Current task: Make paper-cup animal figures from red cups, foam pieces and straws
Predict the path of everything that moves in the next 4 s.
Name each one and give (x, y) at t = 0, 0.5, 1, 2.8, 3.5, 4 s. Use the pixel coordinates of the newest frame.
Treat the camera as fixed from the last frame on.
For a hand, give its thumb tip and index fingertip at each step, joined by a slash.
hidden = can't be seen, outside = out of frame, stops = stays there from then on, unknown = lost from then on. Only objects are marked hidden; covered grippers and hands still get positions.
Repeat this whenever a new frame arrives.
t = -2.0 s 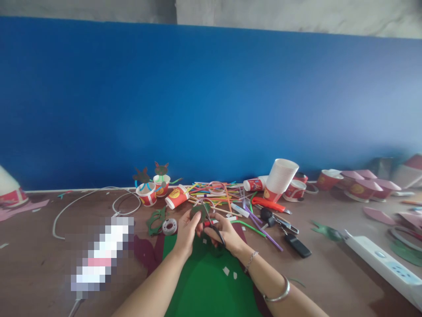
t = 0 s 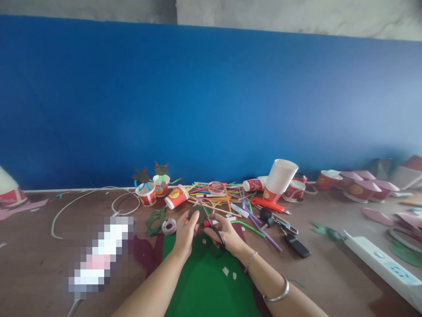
black-handled scissors: (213, 226) (213, 226) (212, 227) (215, 222) (220, 219) (219, 220)
dark green round cutout: (196, 213) (195, 212) (197, 213) (199, 214) (199, 213) (197, 239)
left hand: (200, 211)/(200, 215) (199, 210)/(199, 214) (200, 212)/(199, 215) (199, 214)/(199, 215) (193, 210)/(192, 215) (193, 228)/(188, 231)
right hand: (202, 230)/(206, 221) (201, 231)/(205, 222) (202, 231)/(206, 224) (207, 224)/(209, 220) (210, 216)/(219, 215) (210, 215)/(219, 213)

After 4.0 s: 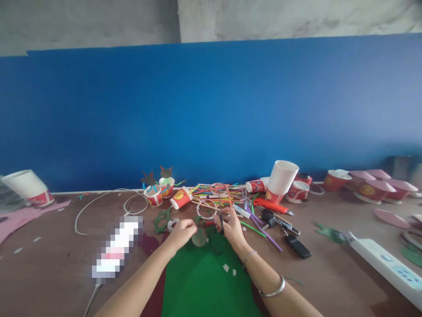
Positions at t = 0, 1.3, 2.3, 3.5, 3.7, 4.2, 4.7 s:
black-handled scissors: (221, 219) (226, 214) (234, 210) (259, 241) (286, 269) (258, 264) (259, 265)
left hand: (196, 227)/(191, 229) (197, 224)/(202, 222) (222, 249)/(218, 226) (216, 221)/(214, 225) (214, 219)/(215, 227) stops
right hand: (213, 215)/(221, 213) (223, 210)/(229, 213) (232, 204)/(237, 204) (261, 253)/(260, 244) (285, 280)/(281, 272) (251, 273)/(250, 268) (250, 277)/(251, 272)

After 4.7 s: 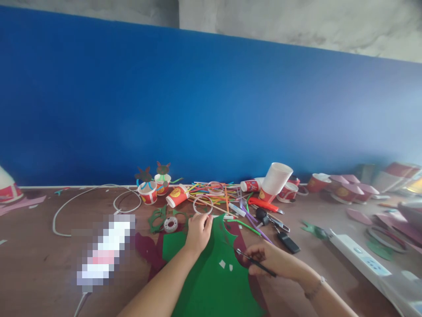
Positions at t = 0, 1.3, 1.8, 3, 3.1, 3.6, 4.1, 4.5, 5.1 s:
black-handled scissors: (255, 262) hidden (248, 267) (241, 256) (241, 256) (239, 253) (235, 248) (233, 245) (228, 239)

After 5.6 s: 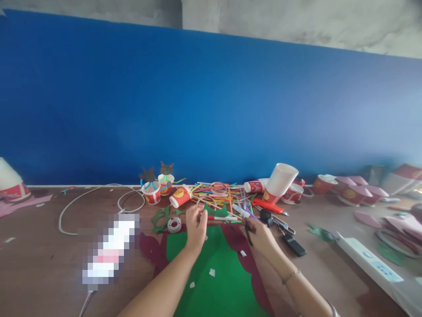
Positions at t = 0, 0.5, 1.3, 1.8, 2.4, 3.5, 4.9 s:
black-handled scissors: (246, 225) (225, 210) (212, 225) stops
small bright green piece: (215, 211) (208, 206) (198, 200) stops
right hand: (241, 229)/(242, 230) (215, 210)/(219, 209) (204, 227)/(206, 230) stops

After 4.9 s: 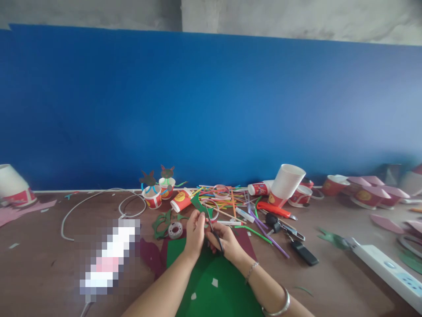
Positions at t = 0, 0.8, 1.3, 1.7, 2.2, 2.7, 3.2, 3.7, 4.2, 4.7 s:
small bright green piece: (200, 204) (200, 204) (201, 205) (202, 205) (201, 205) (201, 205) (202, 205) (203, 205) (203, 206) (211, 203)

